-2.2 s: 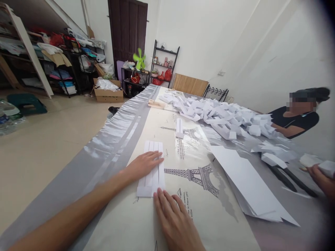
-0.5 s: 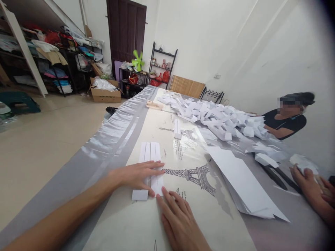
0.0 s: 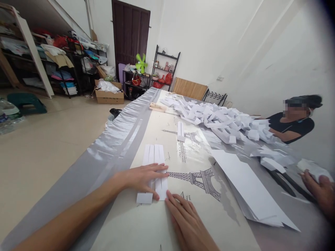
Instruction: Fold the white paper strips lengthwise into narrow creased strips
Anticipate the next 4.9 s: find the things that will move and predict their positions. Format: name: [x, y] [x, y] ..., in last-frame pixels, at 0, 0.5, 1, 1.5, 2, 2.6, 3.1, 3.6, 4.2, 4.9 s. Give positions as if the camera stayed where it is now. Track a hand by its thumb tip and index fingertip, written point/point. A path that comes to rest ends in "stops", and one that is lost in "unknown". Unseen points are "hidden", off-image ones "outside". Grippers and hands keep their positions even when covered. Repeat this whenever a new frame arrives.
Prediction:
folded white paper strip: [160, 172] [172, 150] [166, 132] stops
folded white paper strip with end flap: [147, 172] [147, 169] [150, 166] [152, 165] [157, 170] [157, 170] [154, 173] stops
long white paper sheet: [246, 183] [246, 183] [246, 183] [246, 183] [248, 183] [253, 183] [192, 185] [191, 189] [185, 191] [183, 193]
folded white paper strip: [181, 131] [181, 131] [179, 130] [171, 132] stops
left hand: [159, 200]/[171, 174] [160, 164]/[162, 150] [156, 162]/[157, 156] [157, 163]/[159, 156] [159, 167]/[162, 160] [157, 166]/[162, 159] [158, 161]/[162, 158] [166, 178]/[168, 176] [164, 177]/[169, 175] [163, 172]/[165, 170]
right hand: [180, 215]/[166, 198] [174, 183]/[174, 168] [173, 142]/[175, 137] [172, 144]/[172, 138] [232, 175]/[231, 178] [232, 172]/[235, 183] [185, 170]/[187, 178] [186, 171]/[182, 170] [172, 185]/[168, 167] [168, 188]/[164, 169]

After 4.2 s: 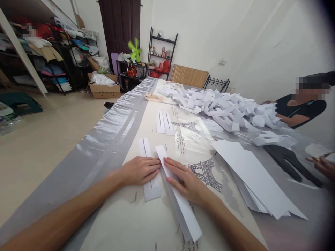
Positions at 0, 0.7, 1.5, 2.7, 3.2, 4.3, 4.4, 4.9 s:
long white paper sheet: [177, 190] [176, 192] [177, 191] [178, 193] [180, 198] [184, 204] [182, 203] [181, 197]
left hand: [158, 172]/[165, 169] [158, 166]/[160, 164] [158, 164]/[160, 162] [161, 165]/[162, 162] [167, 166]/[167, 157] [175, 175]/[168, 151] [175, 174]/[168, 151] [176, 181]/[169, 152]
right hand: [168, 180]/[163, 161] [164, 183]/[159, 164] [170, 176]/[158, 165] [180, 186]/[166, 173] [182, 192]/[169, 177] [189, 190]/[181, 184] [180, 168]/[172, 164] [198, 202]/[181, 190]

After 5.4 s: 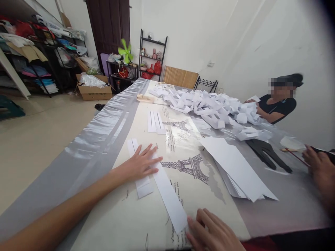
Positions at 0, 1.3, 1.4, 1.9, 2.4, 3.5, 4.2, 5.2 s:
folded white paper strip with end flap: [139, 167] [147, 179] [156, 188] [152, 199] [148, 185] [146, 181] stops
long white paper sheet: [166, 188] [171, 165] [177, 169] [175, 174] [172, 179] stops
left hand: [158, 171]/[164, 159] [161, 159]/[159, 166] [154, 154]/[155, 157] [149, 161]/[146, 158] [157, 168]/[159, 160] [154, 161]/[157, 154] [157, 166]/[157, 154] [156, 164]/[154, 153]
right hand: [193, 228]/[191, 227] [174, 152]/[175, 141] [173, 155]/[171, 147] [173, 161]/[166, 154] [169, 161]/[167, 160] [162, 170]/[154, 156] stops

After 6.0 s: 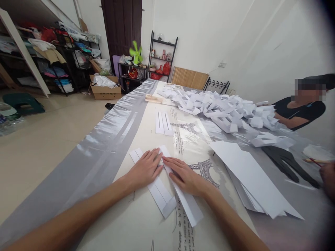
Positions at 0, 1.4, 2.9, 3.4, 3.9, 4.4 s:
left hand: [164, 166]/[166, 154] [164, 167]/[166, 155] [176, 176]/[166, 154] stops
right hand: [171, 174]/[162, 160] [175, 182]/[165, 167] [192, 211]/[180, 197] [198, 238]/[189, 218] [208, 231]/[195, 209] [180, 176]/[168, 169]

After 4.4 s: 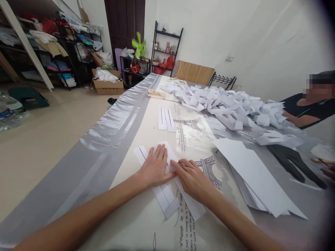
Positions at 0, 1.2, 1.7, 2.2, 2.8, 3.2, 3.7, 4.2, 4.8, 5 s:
folded white paper strip with end flap: [156, 181] [156, 181] [156, 181] [150, 172] [151, 172] [151, 172] [150, 172] [153, 173] stops
long white paper sheet: [181, 179] [182, 181] [182, 179] [174, 168] [179, 159] [185, 174] [188, 185] [186, 183] [183, 184] [183, 184]
left hand: [179, 171]/[169, 151] [177, 177]/[168, 149] [174, 164]/[168, 146] [163, 156]/[156, 149] [162, 163]/[158, 168] [184, 219]/[180, 200] [155, 163]/[154, 164] [168, 167]/[170, 157] [165, 166]/[168, 157] [165, 162]/[167, 153]
right hand: [183, 172]/[170, 165] [175, 163]/[168, 157] [180, 167]/[173, 167] [180, 174]/[181, 170] [199, 155]/[193, 157] [195, 156]/[185, 152] [181, 162]/[178, 150] [179, 163]/[174, 154] [171, 170]/[166, 155] [169, 172]/[165, 157]

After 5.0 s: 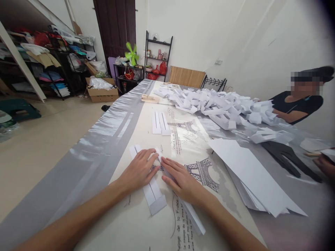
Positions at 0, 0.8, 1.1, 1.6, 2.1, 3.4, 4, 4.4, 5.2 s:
long white paper sheet: [178, 190] [179, 192] [180, 191] [179, 192] [179, 193] [178, 190] [181, 194] [179, 192] [170, 173]
left hand: [159, 167]/[161, 158] [163, 174]/[165, 157] [163, 173]/[164, 158] [160, 168]/[164, 157] [161, 169]/[165, 157] [176, 172]/[166, 157] [176, 173]/[167, 155] [179, 173]/[169, 155] [150, 161]/[150, 164]
right hand: [163, 178]/[159, 162] [162, 181]/[159, 161] [165, 178]/[160, 164] [169, 176]/[161, 166] [168, 175]/[161, 169] [182, 201]/[170, 184] outside/[198, 235] [189, 208]/[186, 195] [186, 178]/[189, 184]

